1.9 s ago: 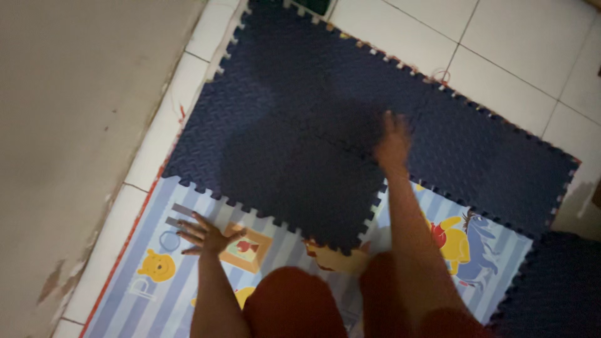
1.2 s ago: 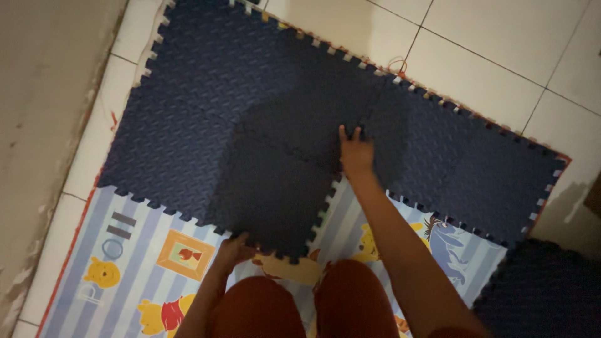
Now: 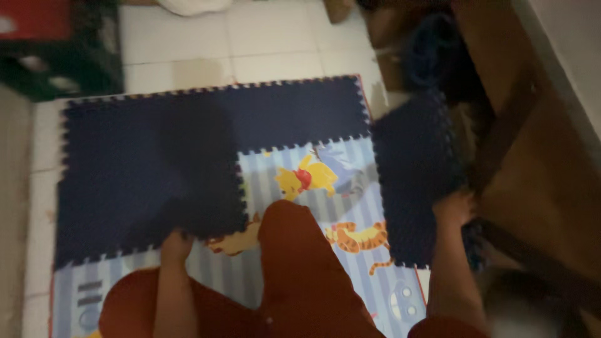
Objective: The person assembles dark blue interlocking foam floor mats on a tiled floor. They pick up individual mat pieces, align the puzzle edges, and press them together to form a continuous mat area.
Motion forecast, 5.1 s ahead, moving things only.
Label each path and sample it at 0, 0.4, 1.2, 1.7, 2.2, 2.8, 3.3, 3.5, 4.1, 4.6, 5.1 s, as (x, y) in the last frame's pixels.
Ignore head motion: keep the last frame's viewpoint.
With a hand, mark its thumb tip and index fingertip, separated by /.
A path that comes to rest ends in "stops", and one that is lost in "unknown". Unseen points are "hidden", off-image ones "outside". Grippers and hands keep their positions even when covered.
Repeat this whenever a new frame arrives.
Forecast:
dark blue foam mat piece: (420, 183) (419, 205) (319, 159) (310, 167) (326, 170) (313, 172) (300, 167) (307, 163) (315, 170) (312, 178) (311, 180)
left hand: (192, 233)/(186, 227) (200, 242)/(195, 234) (231, 229)/(216, 222) (250, 205)/(226, 192) (253, 207)/(243, 200) (237, 196)/(222, 173) (248, 200)/(232, 192) (244, 207)/(233, 199) (246, 206)/(241, 209) (247, 212)/(237, 215) (244, 216)/(237, 220)
right hand: (444, 203)/(471, 187) (437, 211)/(457, 205) (358, 135)/(361, 117) (352, 189)/(347, 192) (367, 193)/(363, 190) (394, 185)/(393, 185) (343, 202)/(345, 210) (345, 197)/(339, 199) (352, 195)/(349, 194) (356, 203)/(352, 206) (357, 207)/(356, 209)

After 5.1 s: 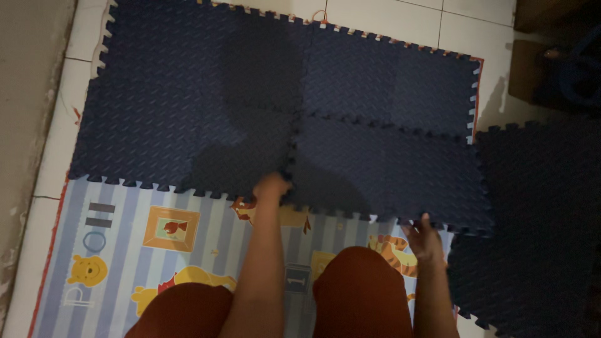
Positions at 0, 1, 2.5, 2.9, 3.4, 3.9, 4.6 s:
dark blue foam mat piece: (387, 171) (391, 129) (383, 127) (376, 128) stops
left hand: (291, 185)/(280, 185) (271, 180)/(233, 173) (268, 181)/(229, 174) (269, 184)/(231, 178) (275, 187)/(240, 176) (278, 187)/(243, 180) (281, 183)/(240, 176)
right hand: (426, 212)/(418, 210) (420, 155)/(430, 133) (432, 159)/(438, 137) (404, 155)/(408, 139) (352, 154)/(348, 139) (304, 166)/(298, 150) (296, 233)/(286, 216)

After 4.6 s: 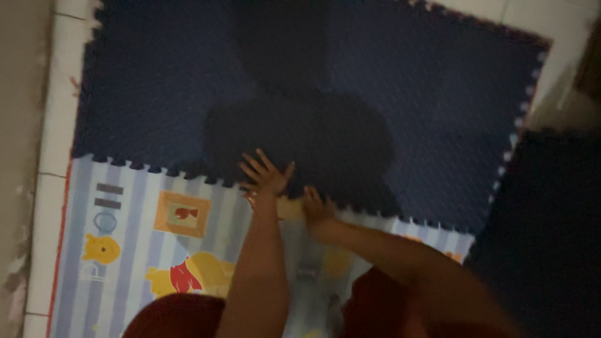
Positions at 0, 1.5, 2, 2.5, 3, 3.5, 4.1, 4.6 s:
dark blue foam mat piece: (549, 235) (455, 185) (234, 171) (226, 164) (193, 141) (152, 70) (187, 151) (180, 144)
left hand: (297, 167)/(254, 153) (260, 152)/(212, 126) (108, 230)/(84, 214) (114, 177)/(99, 172) (68, 158)/(64, 167) outside (77, 144)/(68, 150) (70, 135)/(50, 142)
right hand: (308, 222)/(300, 200) (553, 298)/(588, 298) (334, 161)/(342, 142) (312, 181)/(318, 176) (291, 159)/(308, 156) (337, 148)/(344, 147) (294, 181)/(264, 170) (297, 185)/(271, 158)

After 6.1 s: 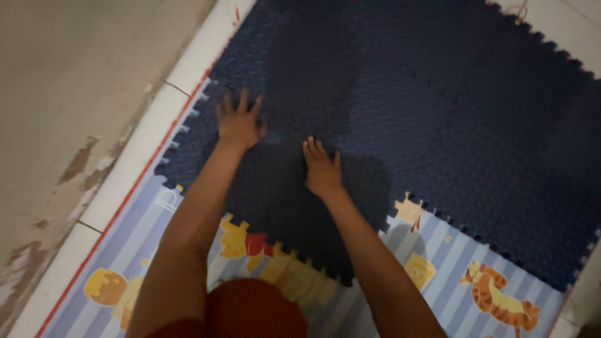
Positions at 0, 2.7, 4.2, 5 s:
dark blue foam mat piece: hidden hidden (471, 233) (455, 229)
left hand: (263, 123)/(258, 94) (511, 159)/(491, 130) (363, 190)/(343, 192) (352, 163)/(326, 126)

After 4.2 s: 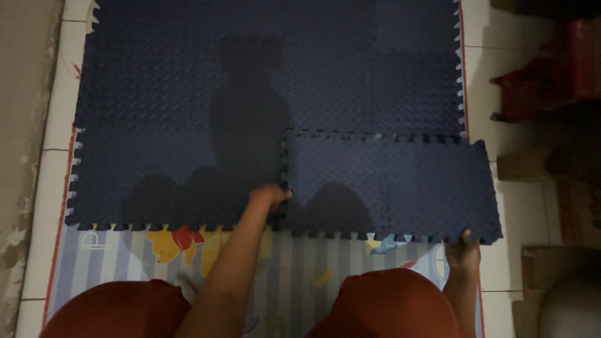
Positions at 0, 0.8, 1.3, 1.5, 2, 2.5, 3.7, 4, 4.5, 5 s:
left hand: (292, 194)/(277, 205) (263, 175)/(222, 153) (261, 187)/(217, 163) (264, 191)/(220, 165) (272, 192)/(229, 167) (274, 187)/(231, 161) (279, 186)/(236, 159) (285, 180)/(244, 157) (347, 196)/(305, 169) (338, 204)/(292, 172)
right hand: (468, 228)/(476, 216) (479, 192)/(489, 193) (435, 158)/(436, 138) (411, 170)/(408, 150) (354, 171)/(345, 156) (311, 179)/(297, 163) (316, 158)/(301, 145) (346, 151)/(339, 133) (371, 135)/(397, 116) (423, 151)/(460, 127)

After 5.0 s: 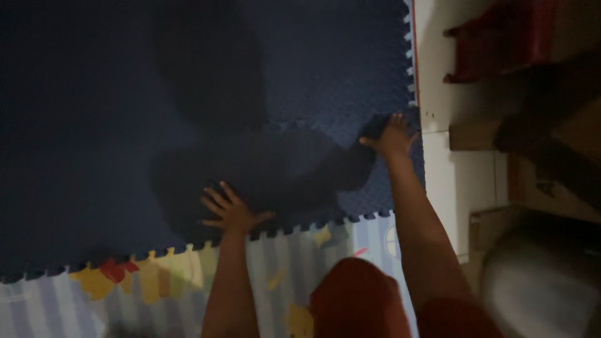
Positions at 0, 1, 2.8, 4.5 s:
left hand: (272, 211)/(217, 181) (242, 210)/(238, 190) (204, 227)/(209, 214) (146, 235)/(129, 211)
right hand: (361, 141)/(398, 110) (478, 250)/(542, 237) unknown

